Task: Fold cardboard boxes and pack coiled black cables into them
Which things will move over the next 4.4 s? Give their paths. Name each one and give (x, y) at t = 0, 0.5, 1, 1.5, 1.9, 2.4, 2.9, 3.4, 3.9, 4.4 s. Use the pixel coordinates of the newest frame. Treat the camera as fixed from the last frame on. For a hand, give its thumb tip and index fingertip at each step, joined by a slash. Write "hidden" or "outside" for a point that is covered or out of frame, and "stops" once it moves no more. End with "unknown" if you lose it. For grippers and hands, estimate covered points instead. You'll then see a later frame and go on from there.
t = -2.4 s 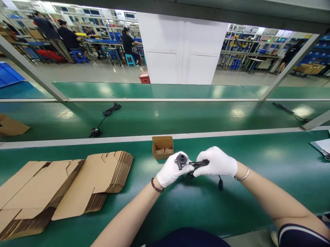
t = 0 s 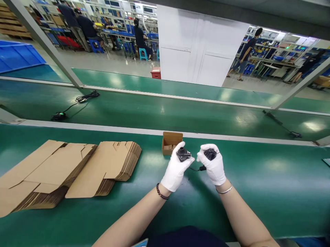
black coiled cable with small pump: (197, 155) (194, 154) (189, 152) (185, 150) (185, 131) (169, 147) (166, 148) (168, 149) (171, 150) (172, 150)
left hand: (192, 158)/(184, 143) (192, 158)/(181, 143) (194, 161)/(186, 145) (190, 156)/(180, 139) (169, 155)/(156, 128) (173, 154)/(170, 145) (173, 154)/(170, 144) (173, 146)/(169, 137) (175, 151)/(172, 139) (174, 152)/(171, 140)
right hand: (198, 154)/(203, 151) (190, 159)/(200, 140) (192, 158)/(196, 142) (176, 157)/(182, 143) (178, 133)/(185, 125) (166, 154)/(170, 145) (166, 154)/(170, 147) (176, 149)/(175, 150) (179, 151)/(179, 153) (181, 152)/(183, 154)

